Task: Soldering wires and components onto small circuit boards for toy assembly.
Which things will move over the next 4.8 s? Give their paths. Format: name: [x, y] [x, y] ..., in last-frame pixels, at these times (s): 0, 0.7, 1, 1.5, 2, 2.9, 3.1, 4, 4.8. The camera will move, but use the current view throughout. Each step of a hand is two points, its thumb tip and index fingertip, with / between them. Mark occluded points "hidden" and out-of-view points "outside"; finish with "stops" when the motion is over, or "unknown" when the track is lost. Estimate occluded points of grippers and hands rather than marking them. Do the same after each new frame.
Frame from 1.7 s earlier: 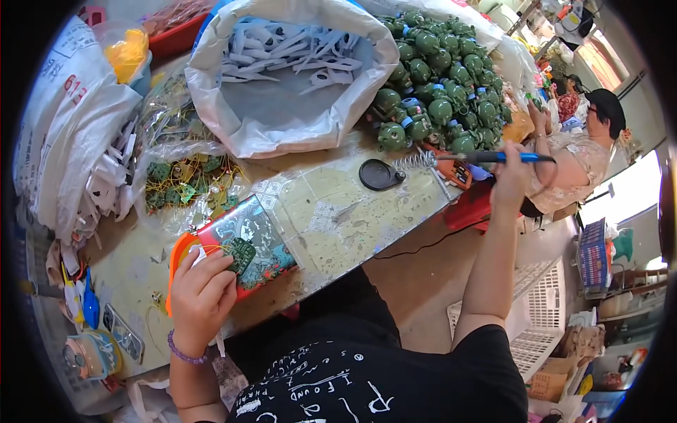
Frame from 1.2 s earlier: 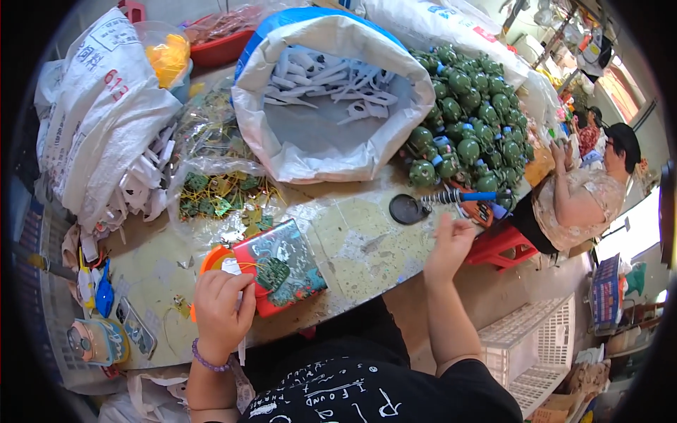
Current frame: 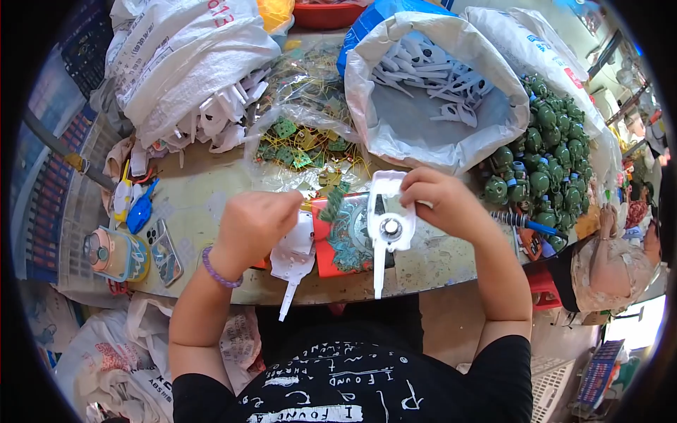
blue-handled soldering iron: [529, 224] [529, 224] [529, 224] [529, 224] [529, 224] [529, 224] [529, 224] [595, 273] [415, 294]
green circuit board with wires: [334, 203] hidden hidden hidden [291, 259] hidden hidden hidden hidden
white toy front shell with speaker: [391, 217] [354, 239] [354, 239] [354, 239] [341, 217] [342, 243] [348, 243] stops
left hand: [293, 211]/[299, 201] [317, 216]/[295, 163] [314, 215]/[308, 181] [309, 219]/[311, 211] [298, 227]/[301, 219] [331, 245]/[334, 240] stops
right hand: [412, 204]/[408, 199] [319, 212]/[315, 201] [321, 201]/[317, 197] [323, 210]/[319, 198] [338, 243]/[342, 224] [372, 246]/[366, 236] [374, 243]/[367, 233] [598, 267]/[590, 266] [419, 315]/[424, 304]

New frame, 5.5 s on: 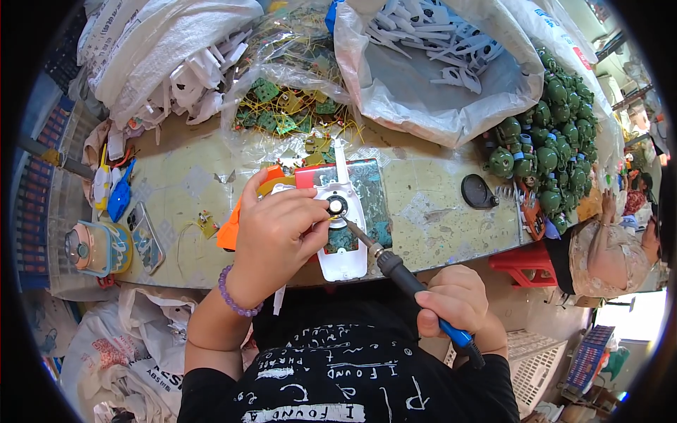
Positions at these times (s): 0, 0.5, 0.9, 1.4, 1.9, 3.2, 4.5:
blue-handled soldering iron: [413, 288] [406, 287] [451, 263] [446, 248] [447, 245] [419, 270] [508, 254]
left hand: [321, 220]/[319, 218] [322, 221]/[321, 220] [320, 222]/[320, 222] [286, 227]/[296, 215] [288, 208]/[290, 193] [317, 224]/[314, 226] [321, 227]/[326, 221]
right hand: [412, 305]/[417, 295] [408, 307]/[411, 298] [451, 301]/[454, 282] [460, 278]/[462, 257] [465, 276]/[466, 255] [435, 304]/[438, 285] [527, 283]/[522, 271]

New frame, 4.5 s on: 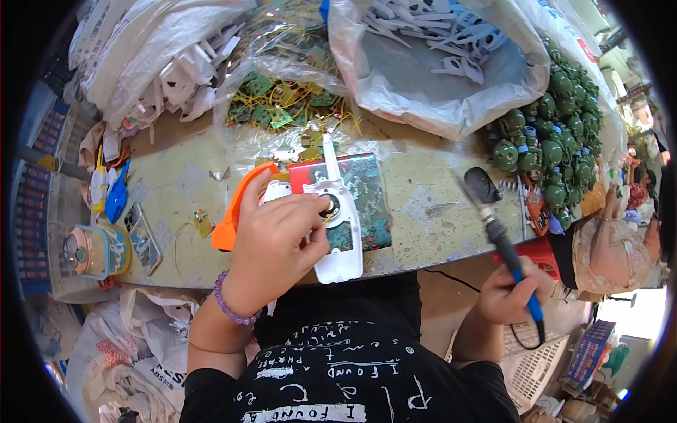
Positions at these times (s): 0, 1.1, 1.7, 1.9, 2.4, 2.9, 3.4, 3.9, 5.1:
blue-handled soldering iron: [508, 254] [534, 196] stops
white toy back shell: [277, 195] [277, 195] [280, 234] [272, 241] [263, 257] hidden hidden hidden hidden
white toy front shell with speaker: [337, 225] [329, 224] [293, 220] [281, 218] [254, 227] hidden hidden hidden hidden
white toy back shell: hidden hidden [196, 108] [196, 108] [196, 108] [196, 108] [200, 106] [179, 128] [168, 156]
left hand: [312, 226]/[317, 221] [245, 241]/[241, 233] [257, 246]/[298, 265] [251, 245]/[295, 251] [281, 269]/[296, 290] [157, 318]/[163, 316] [200, 132]/[201, 114] [173, 151]/[170, 138] [286, 185]/[280, 149]
right hand: [526, 283]/[522, 269] [441, 214]/[446, 205] [235, 177]/[229, 152] [272, 289]/[248, 277] [305, 346]/[292, 314] [332, 327]/[321, 306] [355, 313]/[349, 299] [395, 231]/[392, 220] [333, 128]/[338, 121]

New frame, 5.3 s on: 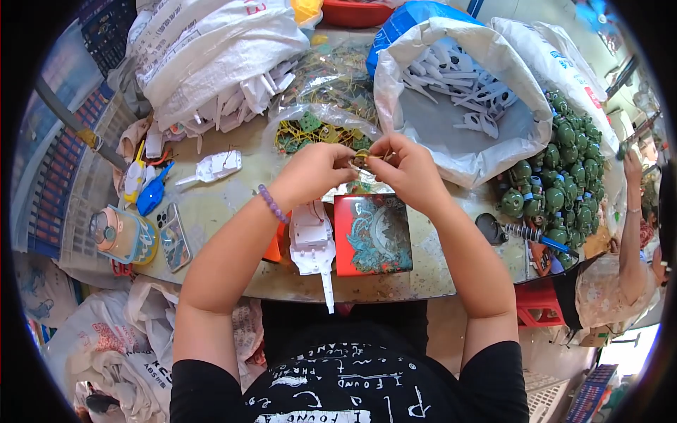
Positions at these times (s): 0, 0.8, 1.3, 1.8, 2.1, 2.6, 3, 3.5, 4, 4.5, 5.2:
blue-handled soldering iron: [541, 239] [541, 239] [541, 239] [541, 239] [541, 239] [541, 239] [545, 241] [577, 286] [477, 285] [473, 282] [424, 316]
white toy back shell: [312, 241] [312, 241] [312, 241] [314, 243] [321, 254] [319, 272] [322, 269] [320, 268] [320, 266] [318, 270] [315, 254]
green circuit board with wires: [360, 161] [365, 197] [364, 209] [363, 234] [360, 236] [360, 229] [360, 227] [365, 229] [365, 230] [364, 237] [367, 237]
left hand: [353, 171]/[349, 152] [356, 198]/[353, 148] [345, 187]/[352, 148] [307, 227]/[303, 220] [325, 237]/[327, 229] [337, 249]/[338, 243] [335, 246]/[336, 240] [341, 247]/[340, 240] [336, 247]/[341, 238] [341, 253]/[346, 245] [344, 254]/[348, 249]
right hand: [369, 162]/[372, 154] [387, 207]/[399, 157] [377, 224]/[377, 201] [367, 234]/[361, 220] [367, 239]/[362, 223] [445, 236]/[445, 227] [550, 240]/[549, 237] [596, 289]/[587, 286] [489, 305]/[494, 289] [485, 303]/[490, 289] [411, 351]/[437, 331]

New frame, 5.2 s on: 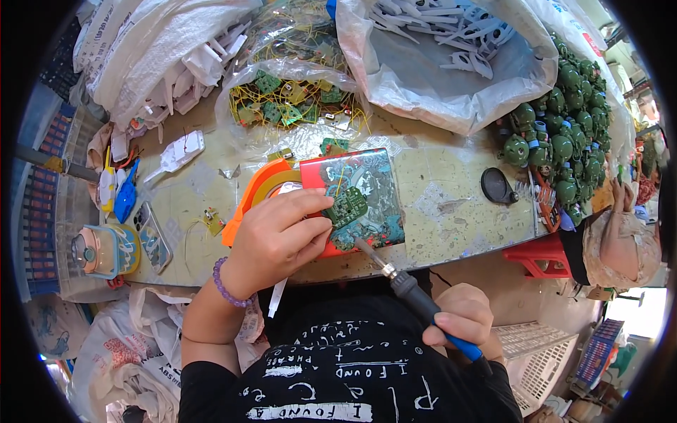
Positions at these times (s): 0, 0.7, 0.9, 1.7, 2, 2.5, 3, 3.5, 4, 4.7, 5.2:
blue-handled soldering iron: [421, 304] [408, 298] [408, 296] [416, 305] [442, 295] [424, 197] [432, 196] [432, 281] [427, 279] [438, 284] [594, 236]
white toy back shell: [286, 238] [286, 238] [286, 238] [286, 238] [286, 229] [291, 240] [278, 289] stops
left hand: [322, 230]/[324, 225] [320, 232]/[323, 223] [321, 233]/[325, 224] [321, 234]/[325, 224] [300, 234]/[289, 202] [303, 225]/[308, 210] [325, 229]/[330, 222] stops
right hand: [411, 337]/[439, 317] [395, 329]/[417, 314] [393, 329]/[416, 314] [398, 344]/[422, 331] [420, 335]/[449, 319] [446, 220]/[446, 197] [459, 212]/[448, 194] [438, 304]/[450, 289] [435, 312]/[444, 289] [445, 320]/[453, 298] [614, 250]/[603, 247]

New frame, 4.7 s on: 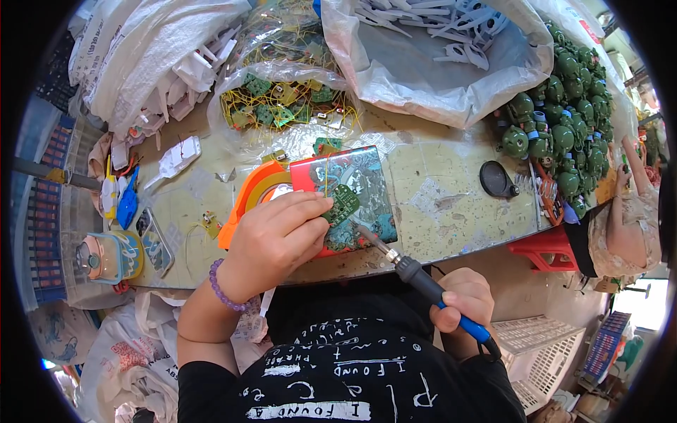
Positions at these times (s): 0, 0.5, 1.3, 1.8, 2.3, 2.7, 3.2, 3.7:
blue-handled soldering iron: [426, 286] [597, 231] [556, 191] stops
green circuit board with wires: [336, 206] [333, 208] [330, 203] [268, 213] [253, 210] [258, 217] [260, 232] [265, 234]
white toy front shell with speaker: hidden hidden hidden hidden hidden [349, 189] [338, 180] [338, 180]
right hand: [438, 321]/[447, 298] [618, 246]/[606, 242] [503, 172]/[506, 177] [439, 65]/[437, 64] [417, 65]/[406, 55] [360, 282]/[350, 279] [291, 250]/[283, 230] [244, 218]/[251, 209]

